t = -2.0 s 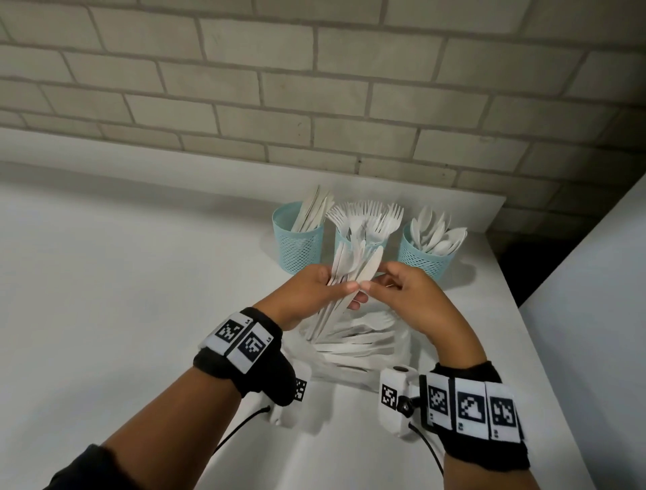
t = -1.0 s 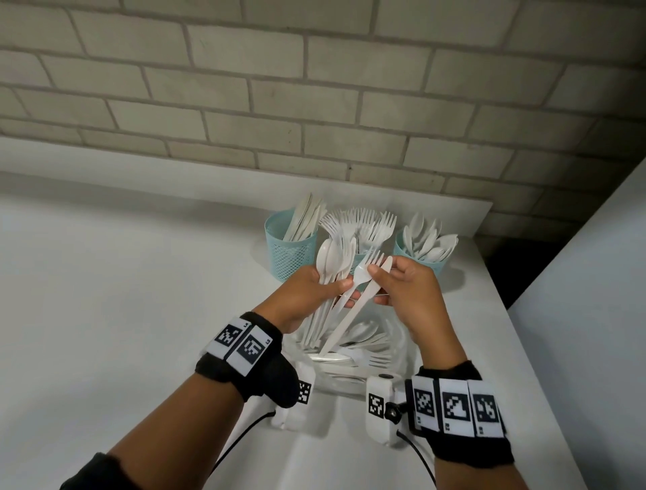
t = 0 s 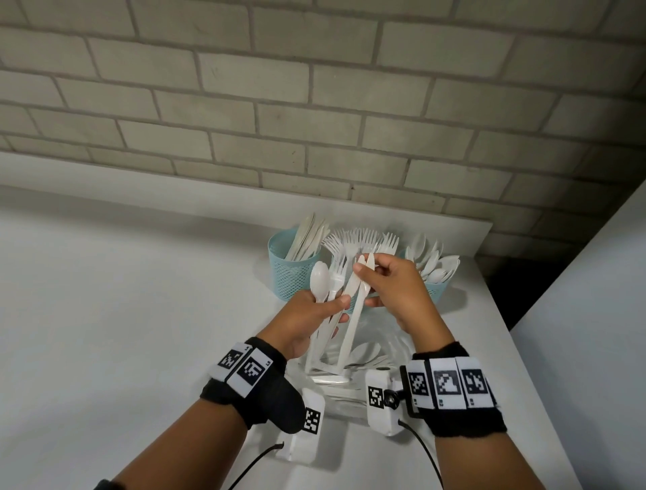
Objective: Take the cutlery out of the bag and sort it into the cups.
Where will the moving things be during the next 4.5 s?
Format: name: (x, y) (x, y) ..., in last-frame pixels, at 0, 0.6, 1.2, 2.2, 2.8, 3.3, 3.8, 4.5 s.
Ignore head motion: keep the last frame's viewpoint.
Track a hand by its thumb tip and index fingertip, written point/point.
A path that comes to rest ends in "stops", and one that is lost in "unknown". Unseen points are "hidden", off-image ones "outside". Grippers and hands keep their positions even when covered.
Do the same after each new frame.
pair of white plastic knives: (355, 313) (344, 213) hidden hidden hidden hidden hidden hidden
pair of white plastic forks: (331, 301) (296, 282) (291, 286) (344, 301) (400, 230) hidden hidden hidden
white plastic spoon: (316, 310) (288, 296) (282, 300) (320, 313) (309, 311) (320, 310) (331, 303) (364, 302)
left hand: (350, 295)/(352, 293) (301, 259)/(310, 267) (297, 275)/(306, 268) (354, 289)/(365, 289) (330, 277)/(345, 287) (335, 292)/(345, 285) (337, 305)/(348, 300) (377, 306)/(366, 325)
right hand: (354, 263)/(351, 264) (359, 170)/(360, 175) (294, 220)/(307, 218) (350, 264)/(341, 262) (427, 206)/(420, 204) (368, 238)/(383, 216) (360, 238)/(364, 217) (369, 287)/(364, 271)

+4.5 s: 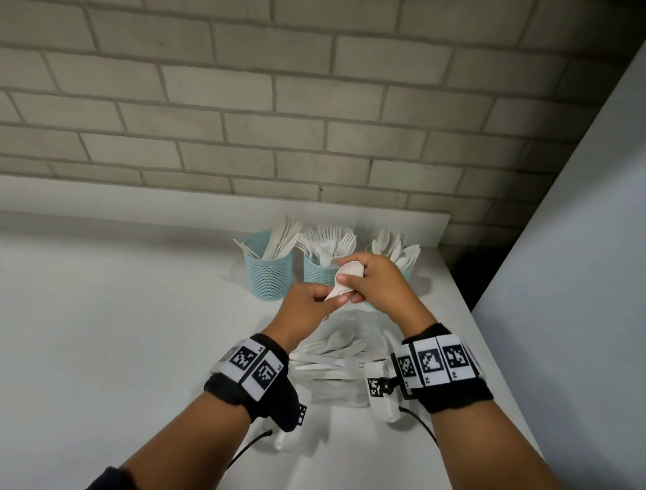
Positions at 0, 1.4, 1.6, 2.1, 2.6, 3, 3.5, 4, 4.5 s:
bunch of white plastic knives: hidden hidden (328, 337) (314, 320) (309, 308) (314, 307) (315, 311) (332, 233) (276, 233)
white plastic spoon: hidden hidden hidden hidden hidden hidden hidden (296, 313) (280, 305)
white plastic fork: hidden hidden hidden hidden hidden (294, 311) (298, 317) (286, 325) (267, 325)
left hand: (347, 295)/(338, 312) (331, 354)/(322, 340) (337, 355)/(329, 334) (332, 310)/(336, 315) (325, 295)/(336, 296) (320, 286)/(331, 283) (326, 282)/(334, 291) (308, 284)/(325, 286) (289, 282)/(304, 284)
right hand: (339, 278)/(334, 264) (390, 256)/(391, 238) (388, 251)/(386, 236) (348, 289)/(339, 294) (323, 274)/(327, 268) (319, 271)/(328, 241) (318, 265)/(324, 268) (354, 188)/(353, 200) (272, 208)/(289, 219)

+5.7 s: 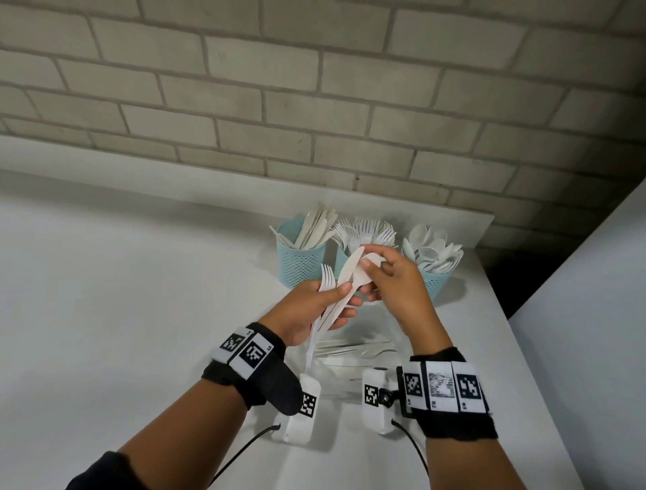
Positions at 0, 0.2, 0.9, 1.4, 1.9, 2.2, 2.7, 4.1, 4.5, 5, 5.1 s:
white plastic spoon: (346, 294) (404, 252) hidden hidden hidden hidden hidden hidden hidden hidden hidden
white plastic knife: (338, 289) (337, 290) (338, 286) (349, 228) hidden hidden hidden hidden hidden hidden hidden
white plastic fork: (318, 318) (319, 316) (326, 310) (303, 296) (285, 293) (300, 289) (404, 219) hidden hidden hidden hidden
bunch of white plastic spoons: hidden hidden hidden hidden hidden hidden hidden (360, 357) (362, 349) (355, 339) (356, 341)
bunch of white plastic knives: hidden hidden hidden hidden hidden hidden hidden hidden (354, 339) (336, 329) (334, 327)
left hand: (350, 281)/(359, 287) (351, 276)/(363, 281) (340, 269)/(362, 274) (308, 256)/(327, 260) (298, 266)/(304, 256) (311, 271)/(325, 258) (357, 317)/(354, 306) (350, 364)/(341, 344) (353, 353)/(342, 342) (347, 328)/(334, 335) (346, 320)/(339, 330)
right hand: (365, 261)/(359, 248) (445, 222)/(439, 210) (425, 242)/(427, 228) (367, 197)/(374, 178) (312, 222)/(306, 218) (293, 226)/(293, 223) (432, 186)/(421, 186) (396, 329)/(373, 316) (392, 328)/(372, 319) (401, 324)/(375, 316) (398, 323)/(377, 312)

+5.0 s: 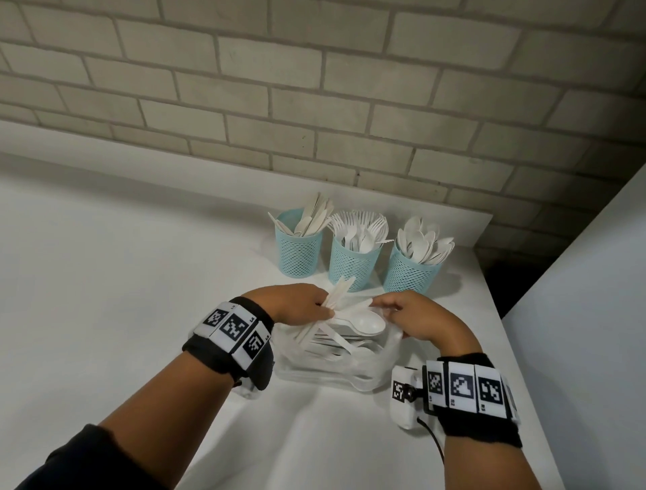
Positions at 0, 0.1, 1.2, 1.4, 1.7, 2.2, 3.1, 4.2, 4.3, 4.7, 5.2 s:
bunch of white plastic spoons: (343, 321) (343, 323) (339, 302) (328, 288) (322, 281) (329, 286) (348, 290) (428, 237) (427, 237) (415, 243) hidden
bunch of white plastic knives: (325, 311) (323, 308) (330, 287) (318, 277) (310, 281) (310, 286) (325, 290) (325, 273) (327, 273) (334, 277) (335, 270)
left hand: (335, 310)/(323, 318) (334, 303)/(327, 312) (342, 283)/(350, 282) (334, 263)/(346, 262) (333, 266)/(337, 256) (336, 264)/(343, 248) (355, 269)/(357, 269) (337, 242)/(346, 249) (335, 252)/(342, 247) (343, 257)/(358, 252) (343, 250)/(361, 245)
right hand: (388, 311)/(364, 302) (386, 309)/(367, 298) (357, 274)/(350, 271) (343, 252)/(348, 246) (337, 257)/(340, 236) (344, 251)/(340, 242) (363, 259)/(360, 252) (447, 218)/(454, 210) (447, 217)/(459, 195) (430, 236)/(429, 226) (417, 239)/(427, 216)

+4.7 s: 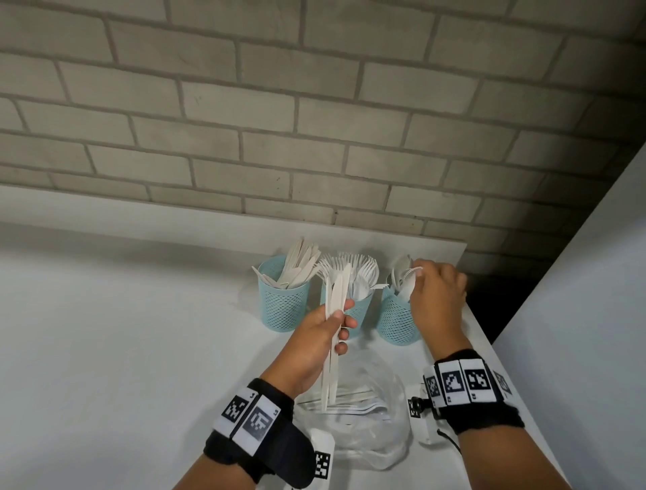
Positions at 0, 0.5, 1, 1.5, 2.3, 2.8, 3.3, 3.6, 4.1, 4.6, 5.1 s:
bunch of white plastic knives: (334, 333) (336, 327) (338, 322) (343, 341) (337, 355) (340, 327) (328, 305) (334, 237) (291, 273) hidden hidden
left hand: (341, 310)/(357, 303) (342, 304)/(360, 296) (348, 311)/(366, 320) (348, 317)/(366, 315) (341, 302)/(366, 318) (341, 324)/(347, 357) (304, 294)/(328, 327) (319, 326)/(308, 348) (304, 393)/(309, 379) (338, 405)/(340, 385) (339, 400)/(331, 386)
right hand: (423, 276)/(418, 264) (411, 281)/(417, 255) (333, 308)/(332, 293) (350, 305)/(338, 294) (327, 319)/(320, 316) (351, 278)/(363, 262) (336, 269)/(347, 269) (357, 206)/(367, 210) (290, 255)/(292, 258) (318, 289)/(310, 291) (376, 389)/(366, 368)

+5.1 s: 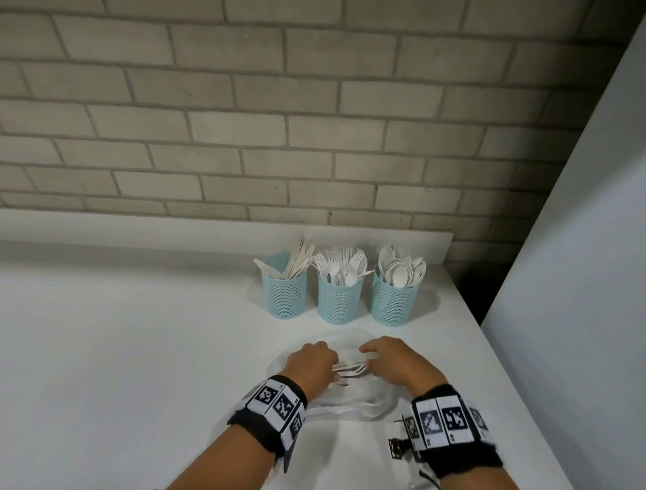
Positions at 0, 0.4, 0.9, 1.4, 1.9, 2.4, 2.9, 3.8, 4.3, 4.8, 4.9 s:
bunch of white plastic forks: (345, 371) (349, 367) (347, 360) (353, 358) (351, 357) (343, 325) (344, 328) (369, 241) hidden hidden hidden
white plastic knife: hidden hidden hidden hidden hidden hidden (333, 330) (315, 302) (316, 293) (336, 248) (325, 232)
left hand: (337, 372)/(331, 363) (328, 367)/(327, 358) (331, 360)/(326, 351) (333, 357)/(332, 348) (344, 363)/(335, 352) (338, 329)/(345, 338) (341, 319)/(358, 319) (315, 275)/(334, 280) (315, 275)/(331, 275) (313, 276)/(327, 291) (309, 284)/(323, 305)
right hand: (368, 361)/(360, 345) (367, 360)/(362, 345) (375, 356)/(362, 347) (368, 360)/(361, 344) (357, 359)/(359, 352) (367, 338)/(367, 316) (343, 306)/(352, 276) (381, 220)/(389, 197) (333, 259)/(333, 243) (342, 204)/(336, 203) (346, 192)/(340, 195)

